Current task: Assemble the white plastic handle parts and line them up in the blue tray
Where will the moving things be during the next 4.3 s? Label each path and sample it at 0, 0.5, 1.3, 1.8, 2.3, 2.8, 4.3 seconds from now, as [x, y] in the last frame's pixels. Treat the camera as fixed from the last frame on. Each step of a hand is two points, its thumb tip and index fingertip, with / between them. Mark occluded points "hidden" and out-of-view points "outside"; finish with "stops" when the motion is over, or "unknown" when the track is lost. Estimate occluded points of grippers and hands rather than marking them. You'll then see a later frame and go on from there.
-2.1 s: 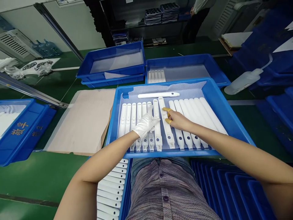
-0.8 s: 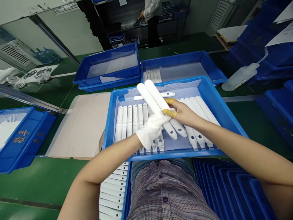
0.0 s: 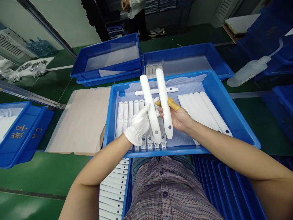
white plastic handle: [151, 109] [151, 110] [147, 105] [159, 120] [139, 126] stops
white plastic handle: [164, 104] [163, 102] [160, 101] [170, 110] [173, 115] [163, 117] [145, 125]
left hand: [152, 101]/[161, 101] [148, 103]/[155, 103] [153, 108]/[155, 116] [165, 110]/[157, 98] [158, 90]/[159, 84] [148, 79]/[164, 97] [175, 130]/[175, 114]
right hand: [165, 99]/[162, 98] [163, 103]/[162, 95] [160, 115]/[155, 101] [170, 113]/[164, 99] [174, 118]/[165, 106] [172, 124]/[160, 119] unknown

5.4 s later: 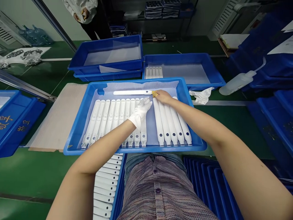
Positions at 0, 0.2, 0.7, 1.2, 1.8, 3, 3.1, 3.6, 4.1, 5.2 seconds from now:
white plastic handle: [158, 121] [156, 117] [134, 102] [136, 108] [140, 100] [144, 100] [144, 101] [144, 101] [145, 98] [145, 110]
white plastic handle: [164, 121] [163, 116] [147, 98] [145, 104] [152, 96] [154, 99] [155, 100] [157, 98] [157, 95] [161, 98]
left hand: [153, 102]/[152, 98] [164, 106]/[164, 103] [143, 84]/[145, 87] [112, 73]/[130, 78] [144, 88]/[146, 89] [146, 93]/[149, 93] [145, 93]/[149, 95] [143, 95]/[150, 93] [144, 94]/[148, 89] [151, 103]/[146, 92]
right hand: [153, 91]/[153, 97] [153, 80]/[150, 87] [149, 125]/[147, 121] [149, 125]/[151, 123] [150, 117]/[155, 119] [154, 98]/[151, 96] [154, 98]/[151, 96] [154, 98]/[157, 94] [157, 99]/[156, 90] [157, 103]/[157, 86]

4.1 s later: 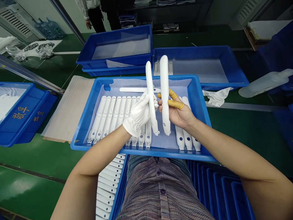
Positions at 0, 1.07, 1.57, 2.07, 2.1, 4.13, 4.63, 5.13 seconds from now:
white plastic handle: [152, 98] [151, 111] [152, 118] [153, 125] stops
white plastic handle: [165, 95] [169, 99] [159, 110] [150, 121] [150, 124] [160, 126] stops
white plastic handle: [178, 124] [178, 124] [178, 124] [178, 124] [178, 124] [147, 102] [150, 110] [148, 114]
white plastic handle: [185, 124] [185, 124] [185, 124] [185, 124] [185, 124] [158, 99] [160, 108] [156, 108]
left hand: [151, 93]/[155, 89] [158, 103]/[153, 91] unknown

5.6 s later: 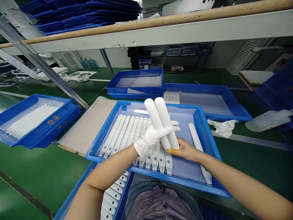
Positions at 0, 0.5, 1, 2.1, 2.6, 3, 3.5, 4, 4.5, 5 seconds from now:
white plastic handle: [158, 126] [151, 123] [161, 126] [159, 123] [158, 125] [174, 146] [175, 149] stops
white plastic handle: [167, 125] [176, 120] [171, 125] [170, 120] [172, 122] [186, 146] [182, 150] stops
white plastic handle: [200, 153] [200, 153] [200, 153] [200, 153] [200, 153] [200, 153] [201, 153] [177, 130] [148, 121] [156, 125]
white plastic handle: [152, 113] [152, 113] [152, 113] [152, 113] [152, 113] [152, 113] [152, 113] [152, 113] [152, 113] [175, 124]
left hand: [173, 128]/[178, 123] [150, 110]/[157, 109] [166, 120]/[164, 111] [164, 123]/[164, 132] [160, 118]/[167, 125] [177, 134]/[173, 123] [179, 139]/[177, 130] [179, 143]/[180, 135] [147, 113]/[155, 111] [154, 116]/[162, 113]
right hand: [167, 153]/[162, 146] [176, 121]/[173, 116] [171, 126]/[167, 123] [168, 136]/[168, 122] [171, 134]/[169, 118] [185, 143]/[182, 133] [197, 139]/[193, 129] [173, 127]/[171, 115] [159, 116]/[155, 110] [174, 121]/[170, 120]

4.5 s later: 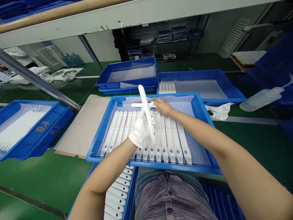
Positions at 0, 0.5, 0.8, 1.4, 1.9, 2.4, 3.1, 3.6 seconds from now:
white plastic handle: [147, 114] [156, 117] [159, 119] [161, 116] [161, 117] [160, 121] [160, 126] [167, 127]
white plastic handle: [149, 105] [175, 113] [172, 115] [175, 114] [172, 116] [173, 119] [190, 136] [195, 140]
left hand: [144, 106]/[153, 103] [152, 108]/[160, 104] [155, 110]/[164, 107] [159, 110]/[161, 102] [165, 115]/[166, 107] [163, 119]/[166, 128] [161, 112]/[162, 107] [160, 100]/[162, 99]
right hand: [157, 108]/[152, 102] [174, 111]/[170, 109] [169, 117]/[170, 112] [176, 116]/[174, 110] [169, 124]/[166, 109] [170, 125]/[168, 114] [190, 130]/[185, 122] [172, 136]/[164, 124]

